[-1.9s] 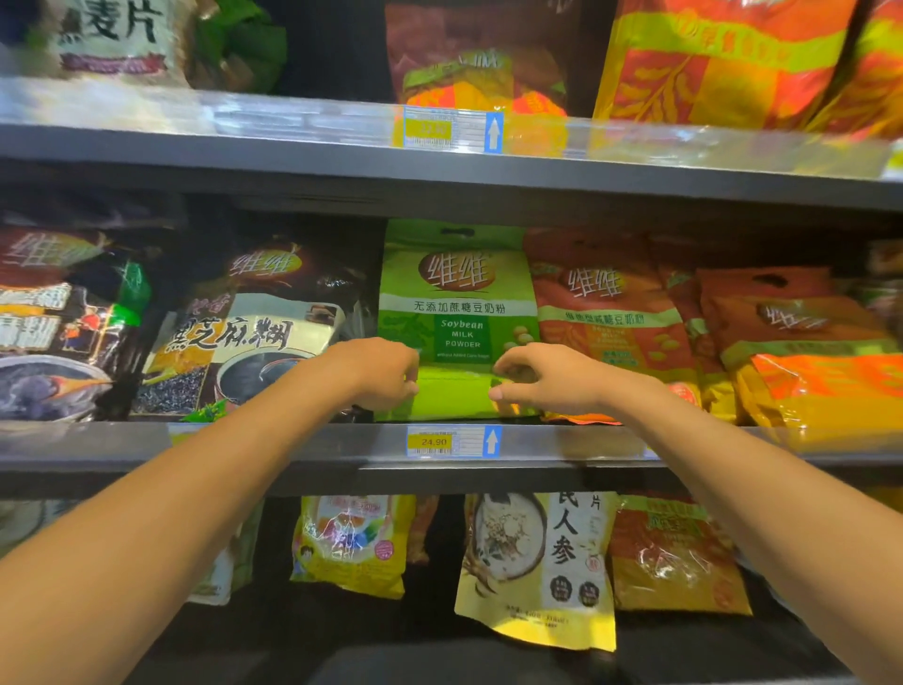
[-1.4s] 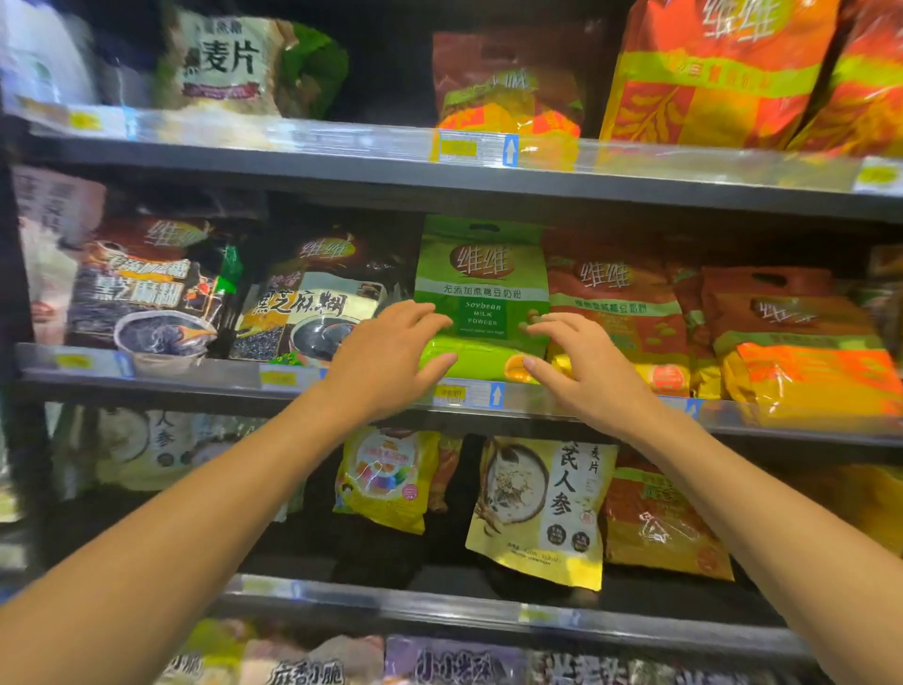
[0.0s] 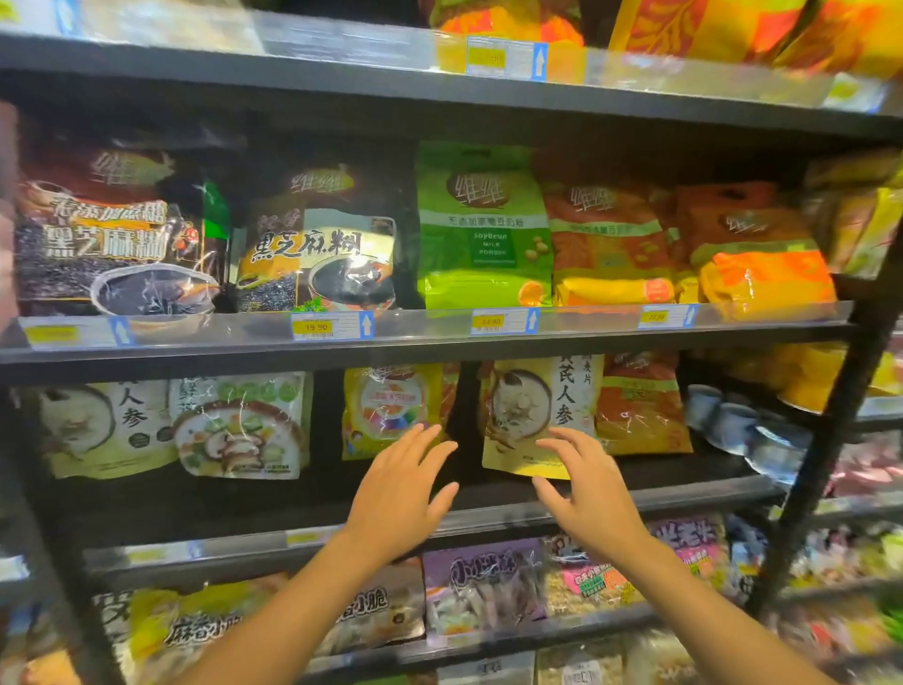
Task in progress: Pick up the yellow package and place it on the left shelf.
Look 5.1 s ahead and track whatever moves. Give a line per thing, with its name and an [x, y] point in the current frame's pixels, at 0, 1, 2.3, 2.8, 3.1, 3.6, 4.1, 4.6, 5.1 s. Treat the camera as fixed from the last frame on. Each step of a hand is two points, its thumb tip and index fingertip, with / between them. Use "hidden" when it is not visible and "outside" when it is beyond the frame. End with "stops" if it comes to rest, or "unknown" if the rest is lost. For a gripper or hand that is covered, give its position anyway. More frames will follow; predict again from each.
yellow ginseng oatmeal bag: [540, 407] [545, 415] [510, 436] [462, 504] [433, 538] [303, 663] outside outside outside
left hand: [458, 481]/[455, 439] [527, 384]/[498, 393] [480, 414]/[451, 431] [433, 482]/[409, 485] [400, 518]/[371, 519] [238, 657]/[194, 651] outside outside outside
right hand: [538, 479]/[539, 446] [565, 458]/[585, 470] [541, 483]/[558, 439] [493, 579]/[519, 520] [474, 623]/[499, 542] outside/[381, 638] outside outside outside

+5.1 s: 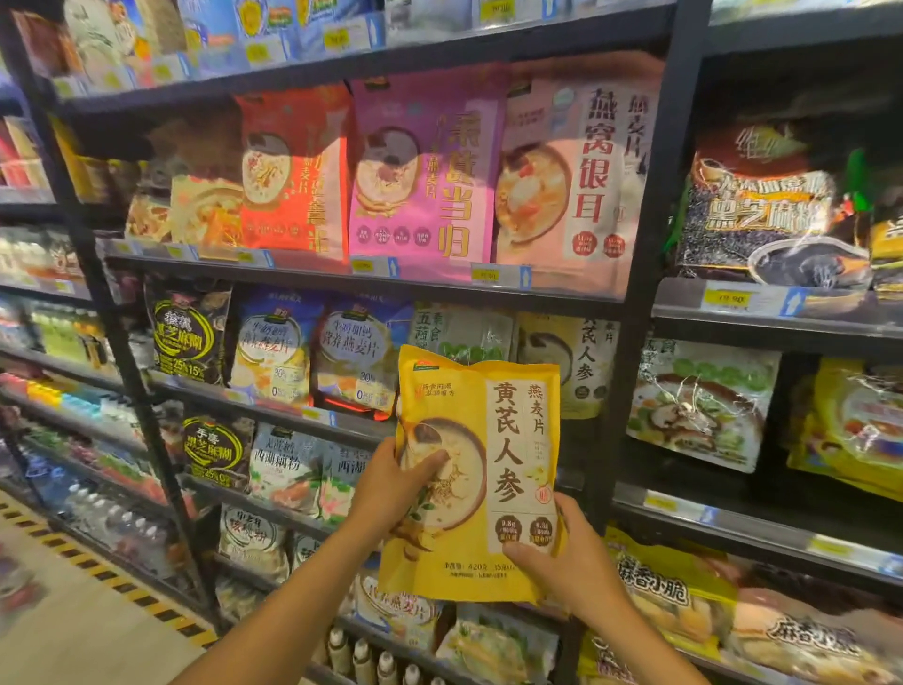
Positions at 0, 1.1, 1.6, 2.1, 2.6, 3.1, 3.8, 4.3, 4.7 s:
yellow ginseng oatmeal bag: [473, 475] [553, 397] [573, 398] [570, 396] [566, 389] [568, 390] [568, 385] [561, 384] [561, 387]
left hand: [448, 449]/[418, 441] [510, 371]/[490, 384] [540, 377]/[525, 371] [537, 383]/[517, 369] [531, 390]/[510, 356] [531, 384]/[512, 353] [517, 392]/[514, 403] [499, 401]/[497, 391] [485, 443]/[491, 399]
right hand: [504, 544]/[537, 494] [547, 409]/[598, 403] [580, 406]/[615, 411] [530, 444]/[540, 446] [532, 439]/[544, 435] [531, 436]/[548, 433] [528, 439]/[548, 426] [531, 439]/[543, 421] [519, 455]/[524, 432]

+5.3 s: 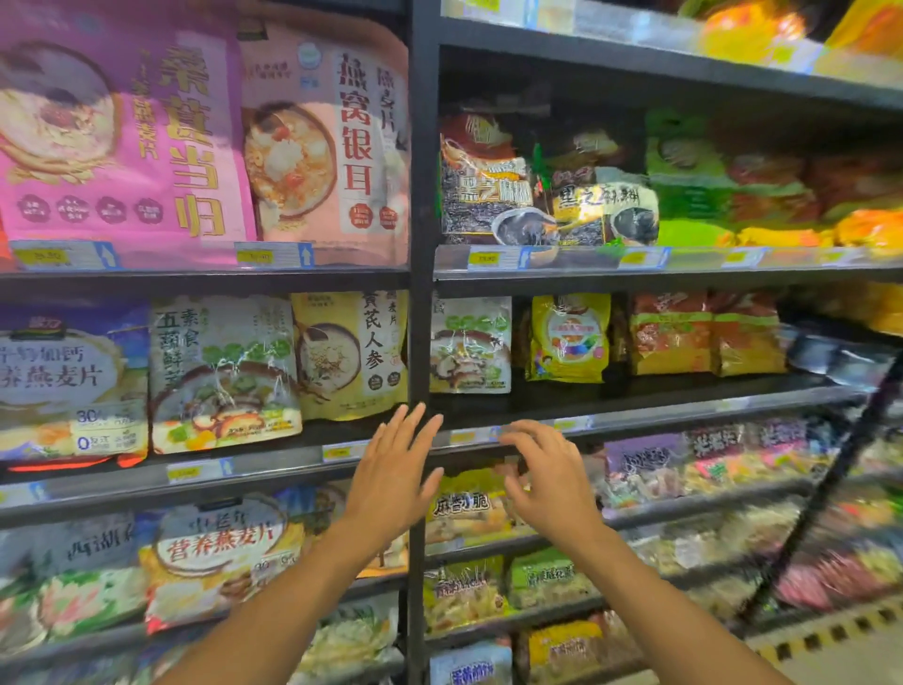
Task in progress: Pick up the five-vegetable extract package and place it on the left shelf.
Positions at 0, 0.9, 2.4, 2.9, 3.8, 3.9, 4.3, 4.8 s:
green and white five-vegetable oatmeal bag: [470, 345] [470, 345] [476, 368] [477, 369] [511, 368] [519, 369] [549, 370] [585, 409]
left hand: [446, 464]/[439, 411] [490, 383]/[477, 353] [462, 332]/[432, 332] [455, 331]/[428, 339] [478, 339]/[448, 346] [482, 340]/[455, 345] [506, 343]/[489, 359] [540, 394]/[531, 393]
right hand: [513, 473]/[507, 442] [535, 390]/[539, 364] [528, 376]/[524, 358] [522, 366]/[518, 356] [567, 360]/[571, 366] [574, 365]/[574, 367] [609, 375]/[607, 380] [668, 440]/[661, 441]

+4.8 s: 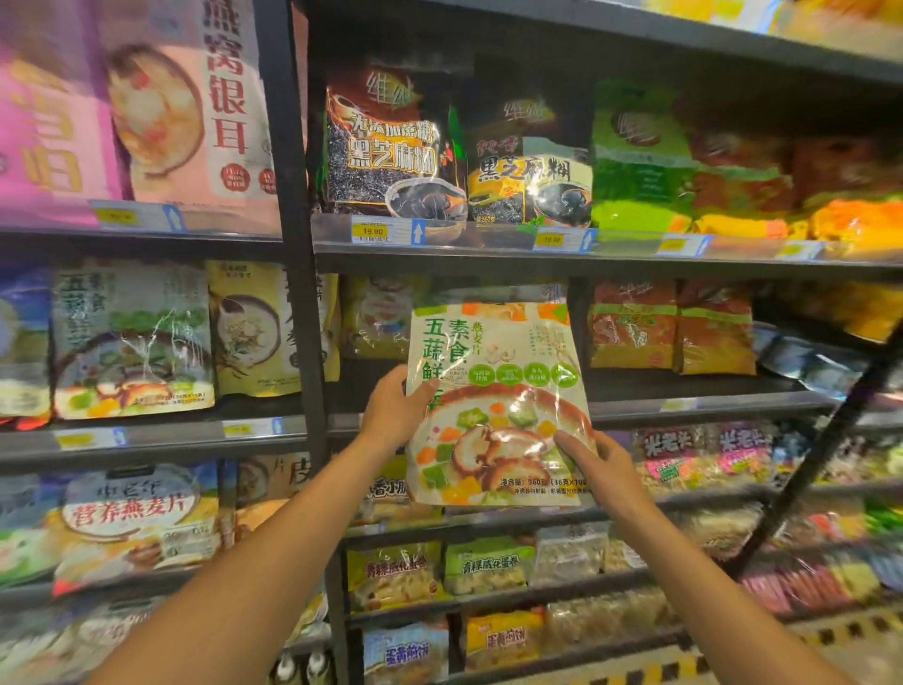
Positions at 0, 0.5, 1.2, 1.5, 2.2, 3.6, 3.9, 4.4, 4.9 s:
green and white five-vegetable oatmeal bag: [498, 398] [408, 458] [175, 445] [126, 399] [144, 341] [134, 354] [128, 353] [119, 351] [119, 351]
left hand: [433, 380]/[429, 378] [314, 452]/[315, 437] [41, 443]/[44, 425] [9, 387]/[17, 377] [46, 334]/[46, 334] [53, 397]/[47, 372] [38, 410]/[4, 369] [132, 475]/[111, 406] [349, 500]/[345, 426]
right hand: [559, 437]/[558, 438] [477, 524]/[487, 499] [221, 494]/[248, 476] [163, 439]/[184, 429] [149, 373]/[188, 360] [135, 402]/[202, 381] [156, 408]/[220, 375] [217, 450]/[245, 398] [415, 483]/[441, 428]

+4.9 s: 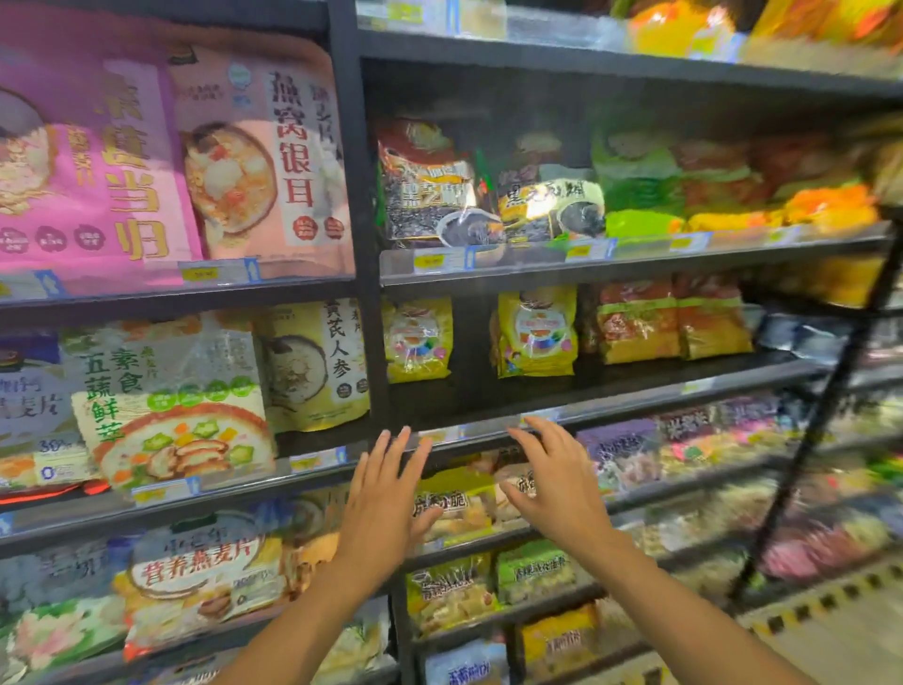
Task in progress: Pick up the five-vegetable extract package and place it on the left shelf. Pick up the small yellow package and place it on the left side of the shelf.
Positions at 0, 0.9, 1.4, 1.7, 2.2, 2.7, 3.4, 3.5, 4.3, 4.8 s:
small yellow bag with rainbow circle: [536, 332] [536, 332] [536, 332] [533, 329] [532, 329] [519, 345] [439, 349] [433, 349] [417, 348] [416, 349]
left hand: [440, 512]/[425, 443] [527, 388]/[508, 351] [523, 367]/[499, 347] [526, 363]/[507, 356] [518, 361]/[502, 353] [502, 374]/[482, 367] [425, 385]/[401, 383] [417, 384]/[396, 385] [397, 377]/[389, 378] [396, 375]/[380, 373]
right hand: [500, 485]/[513, 432] [578, 388]/[595, 357] [565, 364]/[583, 346] [552, 349]/[574, 324] [552, 345]/[565, 331] [539, 352]/[553, 337] [465, 361]/[481, 341] [459, 359]/[475, 337] [439, 357]/[456, 343] [437, 357]/[457, 341]

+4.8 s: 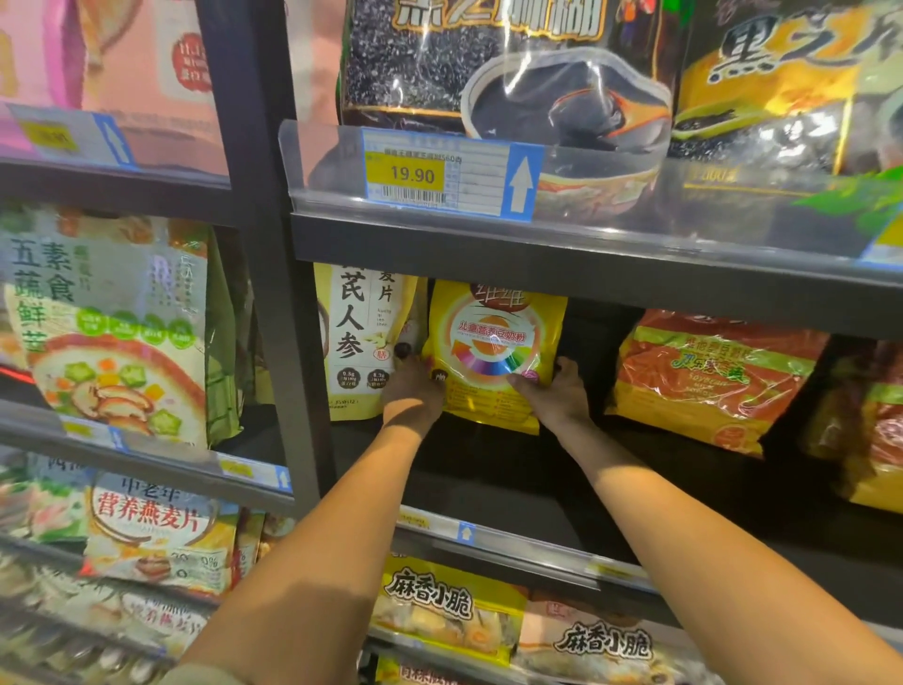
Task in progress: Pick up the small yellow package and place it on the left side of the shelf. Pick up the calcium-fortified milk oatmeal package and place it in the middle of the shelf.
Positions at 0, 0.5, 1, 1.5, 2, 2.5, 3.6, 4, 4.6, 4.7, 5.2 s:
left hand: [438, 382]/[422, 370] [465, 425]/[449, 377] [494, 527]/[483, 441] outside/[219, 601] outside outside outside outside outside outside outside
right hand: [509, 376]/[558, 358] [538, 430]/[584, 382] [597, 546]/[641, 462] outside/[484, 573] outside outside outside outside outside outside outside

